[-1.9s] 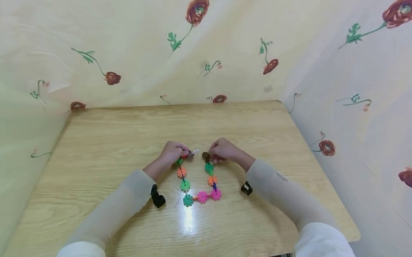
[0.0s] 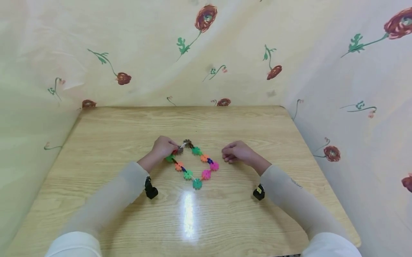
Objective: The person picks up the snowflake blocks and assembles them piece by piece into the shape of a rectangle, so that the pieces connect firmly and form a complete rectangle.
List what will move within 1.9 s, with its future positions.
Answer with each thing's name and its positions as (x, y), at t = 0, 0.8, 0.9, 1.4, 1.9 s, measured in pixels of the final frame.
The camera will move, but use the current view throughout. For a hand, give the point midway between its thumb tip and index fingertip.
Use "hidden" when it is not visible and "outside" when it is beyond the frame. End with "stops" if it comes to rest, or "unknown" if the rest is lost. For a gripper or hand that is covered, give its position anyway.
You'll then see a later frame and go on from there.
rectangle of colorful snowflake blocks: (192, 163) (194, 159) (194, 159) (194, 155) (192, 147)
left hand: (185, 149) (180, 160) (180, 159) (181, 154) (180, 146)
right hand: (228, 151) (219, 154) (219, 154) (218, 150) (216, 142)

